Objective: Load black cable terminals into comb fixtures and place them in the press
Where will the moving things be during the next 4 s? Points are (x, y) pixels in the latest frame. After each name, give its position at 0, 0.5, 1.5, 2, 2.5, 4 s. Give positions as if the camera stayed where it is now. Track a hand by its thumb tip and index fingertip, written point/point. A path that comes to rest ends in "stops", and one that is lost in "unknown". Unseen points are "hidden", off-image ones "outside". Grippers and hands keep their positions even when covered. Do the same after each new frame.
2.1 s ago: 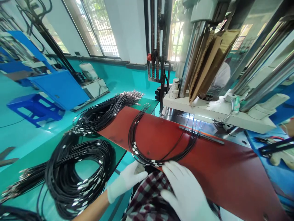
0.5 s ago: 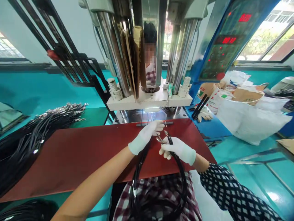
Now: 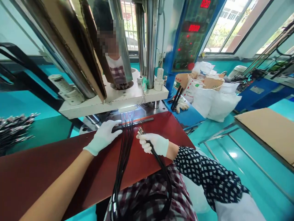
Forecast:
bundle of black cables with metal terminals: (152, 203) (142, 212) (137, 214) (134, 213) (129, 211) (131, 211)
metal comb fixture bar: (133, 123) (117, 132) (123, 138) (121, 136) stops
left hand: (120, 129)/(120, 122) (112, 140)/(109, 137) (121, 131)/(125, 140) (119, 134)/(120, 141) (117, 134)/(119, 143) (119, 134)/(118, 144)
right hand: (138, 136)/(139, 138) (133, 145)/(134, 146) (122, 157)/(127, 161) (119, 159)/(122, 162) (121, 151)/(124, 158) (124, 152)/(126, 155)

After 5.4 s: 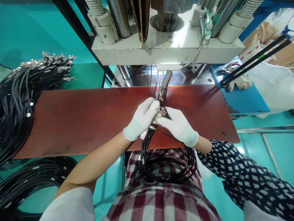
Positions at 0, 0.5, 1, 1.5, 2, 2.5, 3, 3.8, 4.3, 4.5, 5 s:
bundle of black cables with metal terminals: (166, 176) (167, 179) (167, 178) (166, 176) (169, 177) (170, 177) (171, 177) (172, 178) (174, 178) (173, 177) (174, 180)
metal comb fixture bar: (158, 103) (155, 102) (157, 104) (158, 104) (160, 106) (162, 109) (165, 109) (164, 111) (164, 110) (165, 109) (160, 107)
left hand: (161, 100)/(154, 112) (159, 98)/(156, 110) (158, 100)/(158, 112) (161, 101)/(157, 112) (161, 103)/(161, 114) (164, 106)/(159, 117) (168, 111)/(160, 119) (168, 110)/(162, 118) (166, 109)/(165, 117) (167, 111)/(160, 118) (163, 104)/(160, 114)
right hand: (157, 118)/(157, 119) (167, 106)/(163, 114) (160, 111)/(165, 117) (169, 113)/(163, 111) (173, 117)/(172, 119) (169, 114)/(174, 122) (168, 114)/(170, 118) (173, 109)/(175, 115) (173, 107)/(176, 114) (172, 108)/(176, 114) (198, 93)/(187, 91)

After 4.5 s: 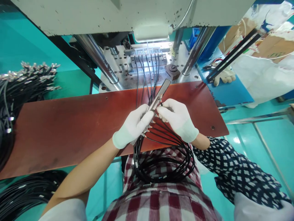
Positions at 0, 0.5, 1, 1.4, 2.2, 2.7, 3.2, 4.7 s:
bundle of black cables with metal terminals: (162, 177) (163, 179) (161, 177) (162, 176) (161, 176) (160, 178) (160, 177) (155, 177)
left hand: (153, 112)/(148, 119) (148, 106)/(148, 115) (150, 108)/(148, 118) (153, 111)/(148, 120) (153, 111)/(148, 120) (153, 111)/(148, 120) (152, 109)/(148, 119) (151, 109)/(147, 118)
right hand: (158, 108)/(163, 114) (180, 91)/(171, 90) (159, 103)/(161, 110) (165, 107)/(162, 108) (165, 111)/(166, 111) (164, 112)/(165, 111) (159, 115)/(161, 114) (151, 125)/(151, 124)

